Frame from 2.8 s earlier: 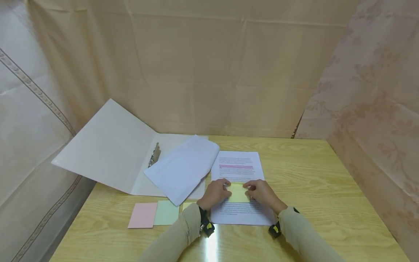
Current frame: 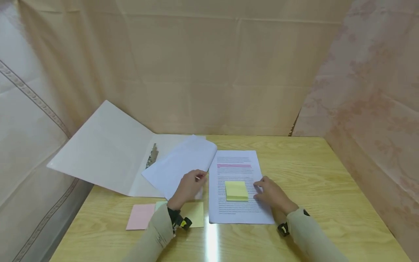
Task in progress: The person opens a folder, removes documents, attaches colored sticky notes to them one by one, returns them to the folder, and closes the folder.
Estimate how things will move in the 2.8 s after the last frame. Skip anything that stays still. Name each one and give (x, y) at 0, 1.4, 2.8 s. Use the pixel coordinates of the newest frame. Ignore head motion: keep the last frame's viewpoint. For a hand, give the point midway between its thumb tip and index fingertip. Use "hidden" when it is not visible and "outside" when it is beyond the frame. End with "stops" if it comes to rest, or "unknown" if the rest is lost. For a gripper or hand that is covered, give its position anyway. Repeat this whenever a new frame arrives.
left hand: (207, 176) (149, 170) (169, 160)

